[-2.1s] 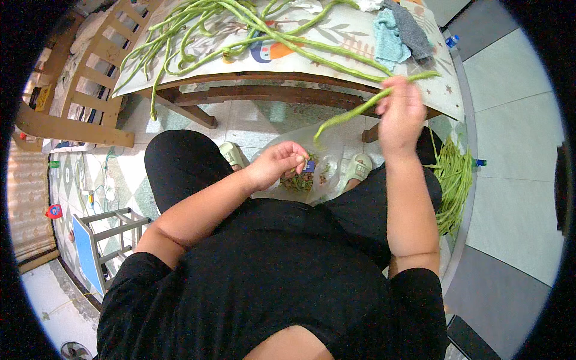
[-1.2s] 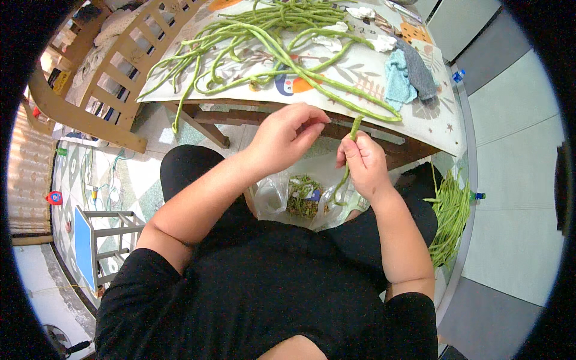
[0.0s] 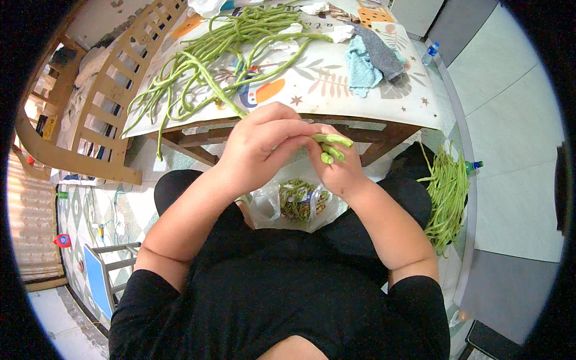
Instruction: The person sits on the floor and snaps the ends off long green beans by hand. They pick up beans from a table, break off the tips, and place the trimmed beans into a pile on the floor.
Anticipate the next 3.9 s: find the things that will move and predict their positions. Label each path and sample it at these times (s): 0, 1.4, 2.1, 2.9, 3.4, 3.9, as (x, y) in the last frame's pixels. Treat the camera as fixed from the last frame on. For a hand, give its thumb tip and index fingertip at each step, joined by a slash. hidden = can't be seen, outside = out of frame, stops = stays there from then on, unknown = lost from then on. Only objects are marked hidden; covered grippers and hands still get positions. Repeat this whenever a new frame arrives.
bunch of long green beans: (297, 137) (270, 131) (273, 133) (290, 112) (281, 139) (290, 167)
left hand: (301, 140)/(312, 130) (277, 170)/(281, 170) (282, 158)/(292, 158) (201, 59)/(209, 57) (181, 50)/(192, 40) (252, 98)/(288, 93)
right hand: (304, 144)/(305, 135) (298, 160)/(298, 144) (300, 159)/(299, 143) (388, 115)/(369, 119) (424, 103)/(411, 112) (280, 186)/(281, 166)

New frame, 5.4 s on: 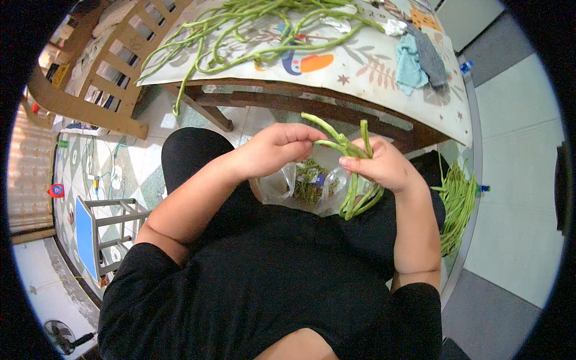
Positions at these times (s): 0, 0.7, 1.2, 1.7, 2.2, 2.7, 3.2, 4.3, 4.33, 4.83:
bunch of long green beans: (356, 166) (365, 165) (495, 238) (525, 280) (485, 225) (448, 204) (456, 206) stops
bunch of curly long green beans: hidden hidden hidden hidden hidden hidden hidden (247, 11) (250, 3) outside
left hand: (312, 147)/(327, 143) (313, 172)/(316, 168) (317, 174)/(320, 171) (330, 177)/(334, 175) (329, 180)/(330, 178) (321, 179)/(322, 179) (329, 180)/(331, 176) (260, 10)/(252, 3) outside outside

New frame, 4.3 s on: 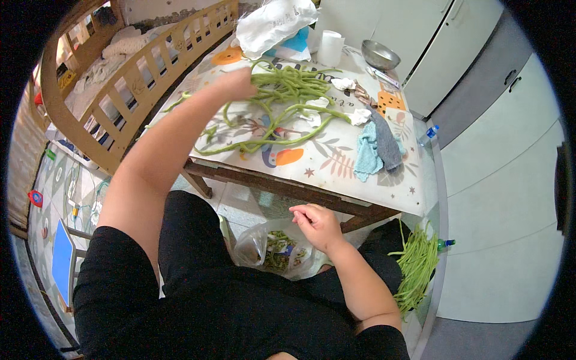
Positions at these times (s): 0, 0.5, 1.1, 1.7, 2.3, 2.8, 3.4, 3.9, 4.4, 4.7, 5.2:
bunch of curly long green beans: (245, 89) (265, 57) (304, 187) (297, 202) (294, 206) (296, 202) (286, 195) (286, 193) (305, 207) (308, 208) (291, 246)
left hand: (251, 85)/(245, 77) (270, 63)/(270, 47) (283, 191)/(302, 185) (307, 194)/(315, 179) (310, 215)/(316, 192) (305, 206)/(306, 197) (303, 195)/(308, 185) (304, 200)/(311, 200) (316, 243)/(321, 223) (237, 197)/(255, 204) (258, 223)/(269, 214)
right hand: (297, 215)/(293, 212) (298, 210)/(293, 205) (348, 165)/(340, 154) (303, 203)/(295, 196) (282, 216)/(284, 205) (287, 223)/(290, 204) (307, 213)/(310, 205) (295, 225)/(309, 198) (304, 202)/(299, 200) (332, 196)/(321, 203) (299, 220)/(304, 227)

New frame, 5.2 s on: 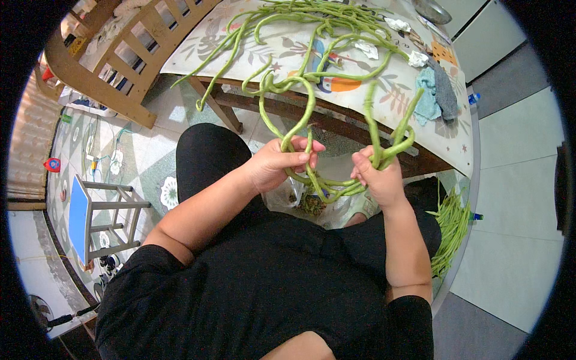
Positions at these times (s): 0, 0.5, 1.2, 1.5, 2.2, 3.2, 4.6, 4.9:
bunch of curly long green beans: (342, 186) (358, 189) (389, 188) (395, 192) (431, 199) (420, 168) (290, 67) (292, 68)
left hand: (307, 155)/(318, 147) (316, 140)/(318, 133) (337, 162)/(327, 138) (365, 175)/(353, 172) (341, 163)/(338, 167) (340, 221)/(355, 188) (282, 124)/(309, 125) (297, 160)/(316, 160)
right hand: (354, 156)/(357, 166) (358, 160)/(358, 163) (390, 171)/(391, 180) (390, 181)/(390, 189) (467, 171)/(453, 191) (487, 106)/(472, 111) (315, 104)/(312, 122) (306, 122)/(301, 131)

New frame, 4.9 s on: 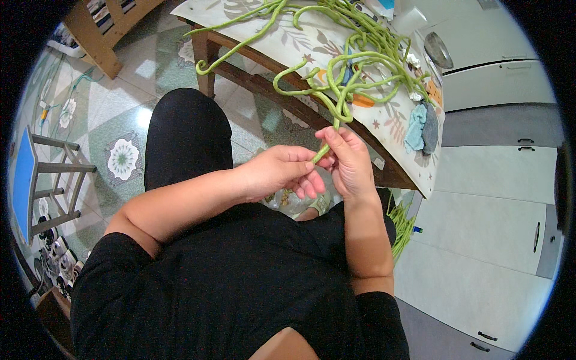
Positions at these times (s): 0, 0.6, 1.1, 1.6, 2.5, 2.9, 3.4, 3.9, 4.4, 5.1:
bunch of curly long green beans: (347, 76) (357, 97) (358, 103) (370, 111) (369, 110) (369, 110) (369, 110) (369, 110) (369, 110) (383, 100)
long green bean with dark spots: (335, 90) (337, 98) (334, 109) (338, 111) (401, 138) (397, 150) (376, 135) (386, 135) (368, 149) (341, 148)
left hand: (313, 162)/(327, 164) (311, 97)/(326, 113) (329, 166)/(326, 175) (318, 136)/(318, 143) (319, 29)/(322, 36) (383, 173)/(375, 186) (336, 160)/(325, 170) (308, 178)/(303, 181) (378, 102)/(385, 110) (366, 115)/(371, 124)
right hand: (332, 128)/(320, 133) (327, 158)/(324, 157) (333, 158)/(324, 147) (355, 155)/(345, 155) (433, 184)/(430, 170) (425, 186)/(413, 173) (360, 179)/(361, 175) (370, 183)/(361, 185) (316, 232)/(324, 222) (398, 107)/(404, 93)

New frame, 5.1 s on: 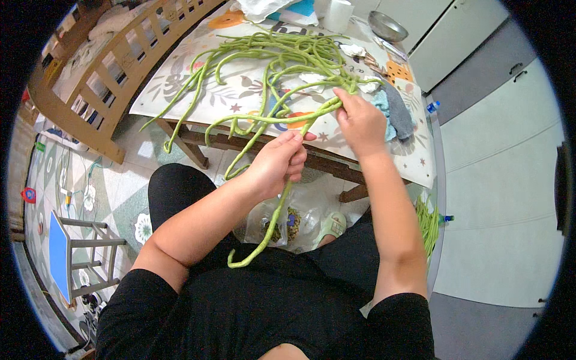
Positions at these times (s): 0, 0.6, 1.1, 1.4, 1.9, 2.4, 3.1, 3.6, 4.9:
bunch of curly long green beans: (320, 110) (338, 54) (283, 104) stops
long green bean with dark spots: (290, 175) (278, 165) (274, 186) (295, 199) (314, 202) (303, 191) (312, 199) (310, 228) (316, 234)
left hand: (301, 135)/(313, 140) (277, 167)/(291, 167) (269, 185)/(286, 192) (286, 203)/(298, 207) (295, 208)/(309, 197) (290, 191)/(295, 167) (302, 221)/(300, 188) (302, 228)/(305, 222) (303, 230)/(308, 227)
right hand: (340, 109)/(338, 91) (387, 44)/(391, 44) (350, 127)/(347, 112) (341, 198)/(338, 188) (329, 220)/(334, 207) (324, 208)/(316, 207) (328, 206)/(315, 206) (326, 232)/(316, 234) (330, 221)/(315, 241)

